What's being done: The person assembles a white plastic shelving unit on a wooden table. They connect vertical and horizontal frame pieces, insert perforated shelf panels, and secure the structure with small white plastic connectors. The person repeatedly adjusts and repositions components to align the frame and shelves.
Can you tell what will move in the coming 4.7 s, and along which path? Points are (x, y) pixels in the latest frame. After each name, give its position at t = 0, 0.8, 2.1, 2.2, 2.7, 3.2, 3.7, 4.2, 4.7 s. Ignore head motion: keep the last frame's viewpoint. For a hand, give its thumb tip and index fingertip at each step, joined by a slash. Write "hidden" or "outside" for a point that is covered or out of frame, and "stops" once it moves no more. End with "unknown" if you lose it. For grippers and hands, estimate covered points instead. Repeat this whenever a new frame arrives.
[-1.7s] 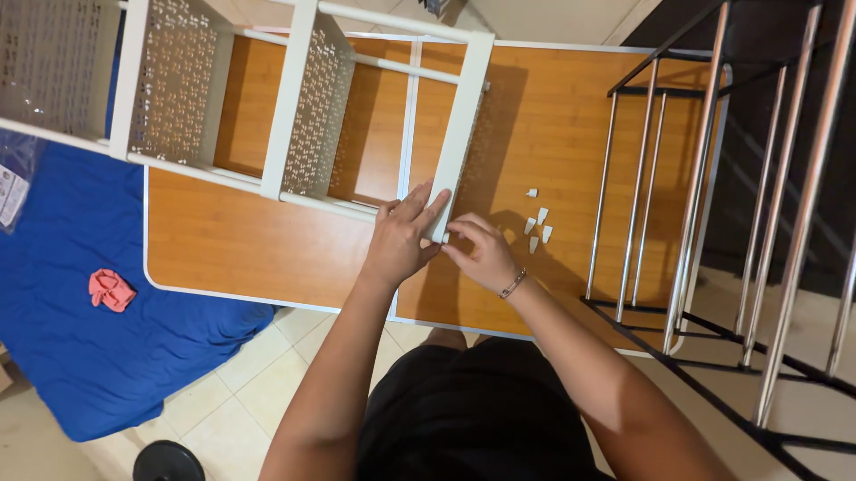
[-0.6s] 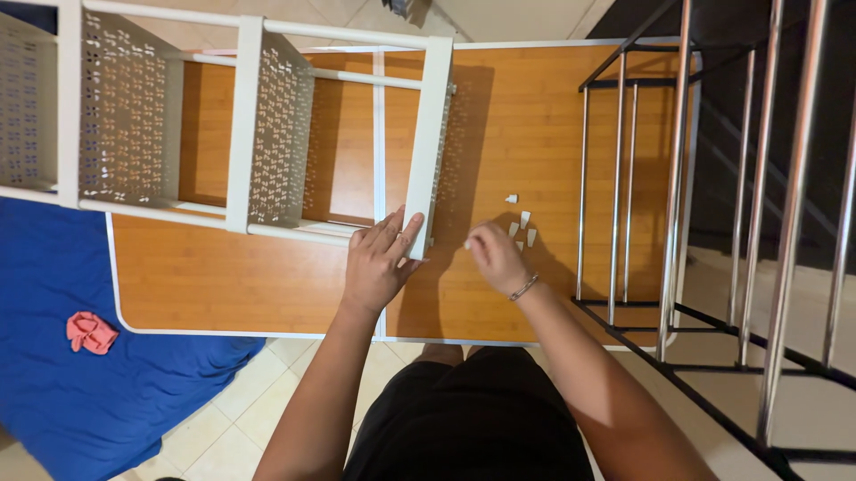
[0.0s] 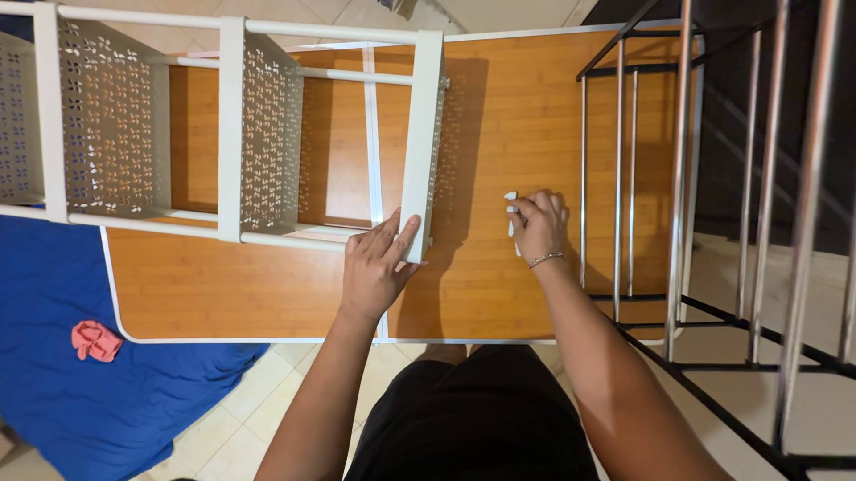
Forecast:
white plastic shelving unit: (187, 136) (179, 136) (149, 180) (143, 177) (110, 164) (117, 122) (83, 110) (88, 118) (81, 115)
small white plastic cap: hidden hidden (458, 306) (460, 297) (463, 265) (461, 233) (434, 239) stops
left hand: (423, 264)/(416, 216) (424, 259)/(415, 214) (453, 252)/(441, 153) (452, 238)/(438, 141) (459, 134)/(441, 73) (424, 192)/(422, 119) (418, 239)/(426, 185) stops
right hand: (510, 215)/(511, 205) (458, 258)/(460, 235) (452, 271)/(446, 260) (447, 270)/(445, 260) (437, 246)/(434, 234) (433, 219)/(429, 204) (430, 226)/(435, 206) (431, 224)/(435, 204) (435, 220)/(441, 210)

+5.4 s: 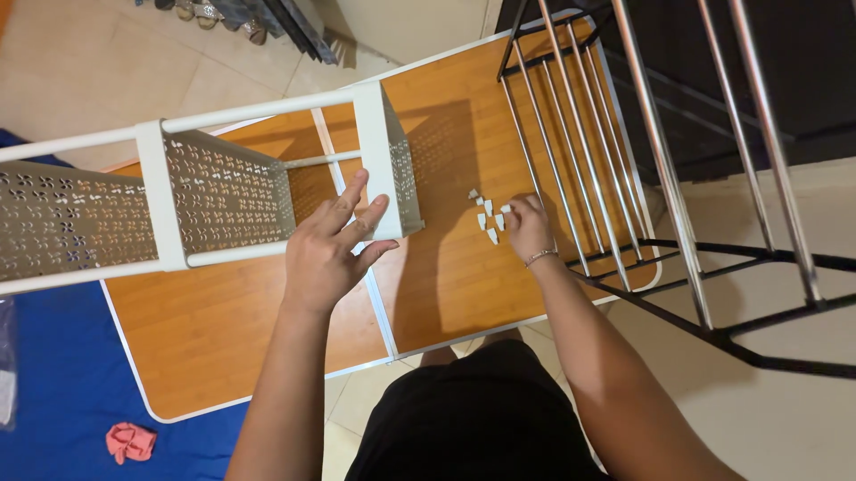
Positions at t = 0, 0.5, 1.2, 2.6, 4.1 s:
white plastic shelving unit: (114, 214) (104, 216) (119, 225) (176, 212) (169, 220)
small white plastic cap: (506, 210) (498, 207) (486, 224) stops
left hand: (396, 248)/(386, 201) (391, 251)/(380, 203) (363, 269)/(394, 245) (354, 114)/(387, 82) (406, 302)/(409, 260)
right hand: (509, 215)/(508, 203) (500, 215)/(498, 199) (437, 249)/(436, 244) (410, 233)/(405, 240) (431, 295)/(431, 281)

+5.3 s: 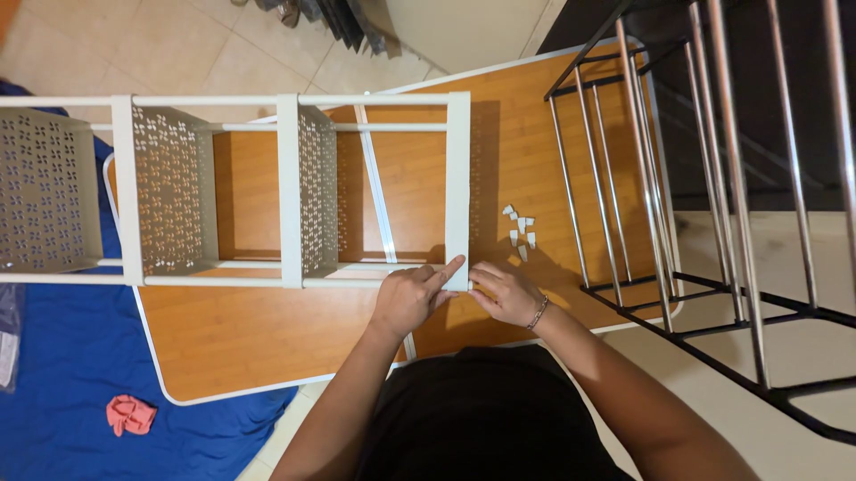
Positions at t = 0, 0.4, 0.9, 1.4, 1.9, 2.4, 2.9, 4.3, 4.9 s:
white plastic shelving unit: (234, 194) (225, 193) (228, 196) (225, 199) (225, 202) (226, 203) (227, 204) (206, 223) (205, 213)
small white plastic cap: (471, 285) (471, 288) (472, 289) (472, 292) (470, 293) (525, 266) (541, 219) (534, 208) (534, 208)
left hand: (453, 296)/(462, 255) (454, 298)/(461, 258) (455, 300)/(464, 261) (453, 302)/(464, 262) (453, 304)/(462, 264) (453, 303)/(463, 264) (453, 303)/(461, 265) (428, 241)/(420, 226) (436, 237)/(435, 221)
right hand: (470, 292)/(467, 275) (472, 294)/(468, 278) (472, 296)/(466, 279) (471, 296)/(467, 282) (470, 298)/(468, 284) (522, 270)/(525, 269) (538, 226)/(542, 216) (458, 217)/(455, 220) (455, 219)/(450, 221)

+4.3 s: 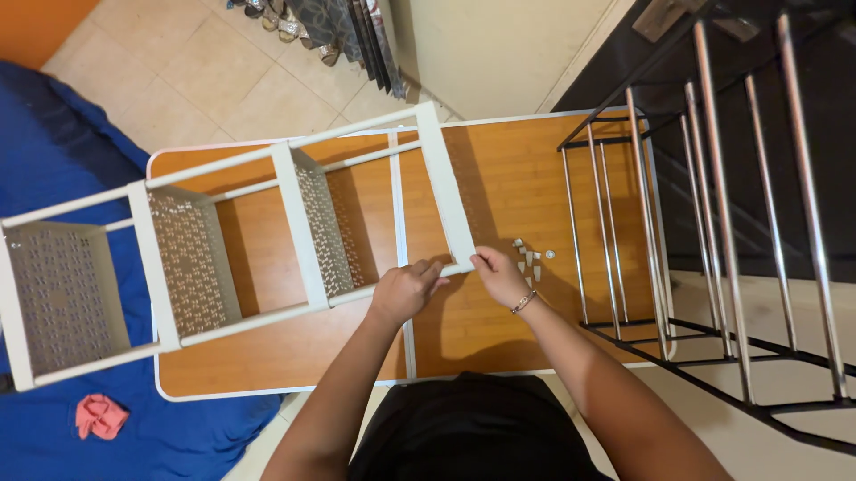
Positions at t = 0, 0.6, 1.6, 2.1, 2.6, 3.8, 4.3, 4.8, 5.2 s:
white plastic shelving unit: (241, 251) (239, 241) (241, 240) (239, 241) (244, 243) (244, 248) (238, 228) stops
left hand: (447, 281)/(440, 266) (454, 277)/(454, 261) (461, 282)/(449, 249) (459, 283)/(451, 249) (464, 297)/(453, 266) (431, 191)/(421, 159) (428, 158)/(437, 139) (441, 159)/(443, 143) (445, 164)/(445, 149)
right hand: (472, 258)/(469, 260) (469, 259)/(463, 260) (463, 261)/(455, 261) (468, 261)/(461, 258) (468, 279)/(465, 280) (471, 172)/(480, 153) (465, 157)/(459, 153) (460, 160)/(455, 157) (459, 161)/(453, 159)

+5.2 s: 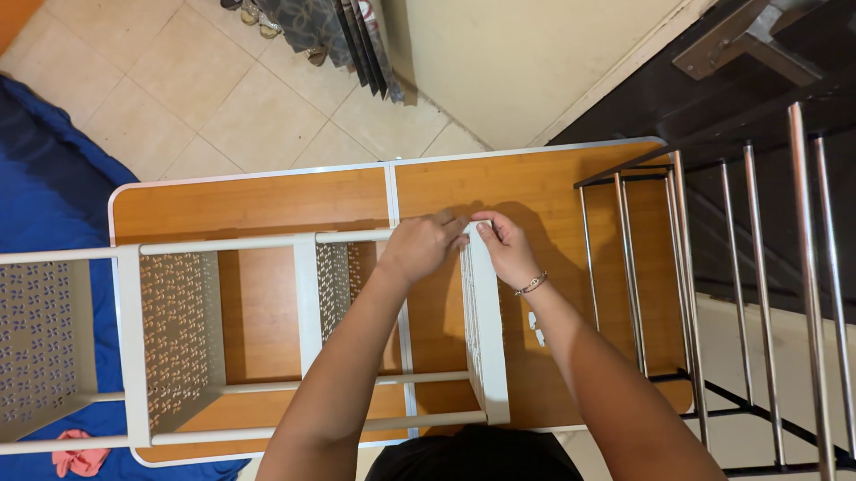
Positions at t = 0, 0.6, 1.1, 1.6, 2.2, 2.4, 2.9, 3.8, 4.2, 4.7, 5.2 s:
white plastic shelving unit: (234, 334) (233, 332) (234, 332) (237, 330) (234, 339) (249, 343) (257, 324) (220, 322) (207, 266) (221, 253) (220, 280)
left hand: (466, 240)/(465, 222) (464, 239)/(463, 221) (465, 239)/(458, 225) (454, 235)/(459, 219) (429, 378)/(414, 316) (414, 428)/(400, 364) (404, 390)/(406, 355) (326, 291)/(346, 279) (335, 186)/(342, 176) (332, 174)/(350, 163) (473, 304)/(455, 242)
right hand: (478, 226)/(472, 221) (479, 226)/(472, 220) (483, 224)/(474, 218) (482, 225)/(476, 215) (504, 374)/(503, 333) (496, 406)/(494, 380) (510, 367)/(506, 358) (529, 289)/(515, 282) (542, 171)/(525, 169) (528, 161)/(513, 164) (543, 245)/(529, 245)

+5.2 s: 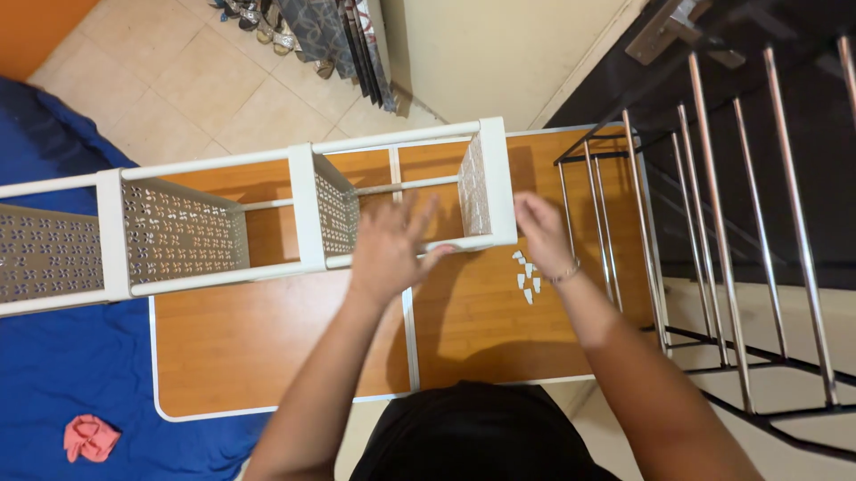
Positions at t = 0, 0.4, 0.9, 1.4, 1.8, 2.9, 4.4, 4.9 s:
white plastic shelving unit: (234, 220) (249, 235) (247, 236) (246, 235) (243, 235) (239, 229) (268, 244) (270, 243)
left hand: (450, 250)/(433, 195) (484, 256)/(491, 221) (487, 259)/(491, 222) (487, 258)/(490, 221) (477, 253)/(494, 221) (365, 268)/(359, 252) (337, 154)/(356, 143) (373, 161)/(355, 129)
right hand: (514, 208)/(504, 210) (518, 236)/(506, 237) (514, 238)/(504, 243) (514, 237)/(504, 243) (517, 236)/(509, 244) (501, 262)/(499, 259) (505, 229)/(501, 239) (503, 229)/(500, 238)

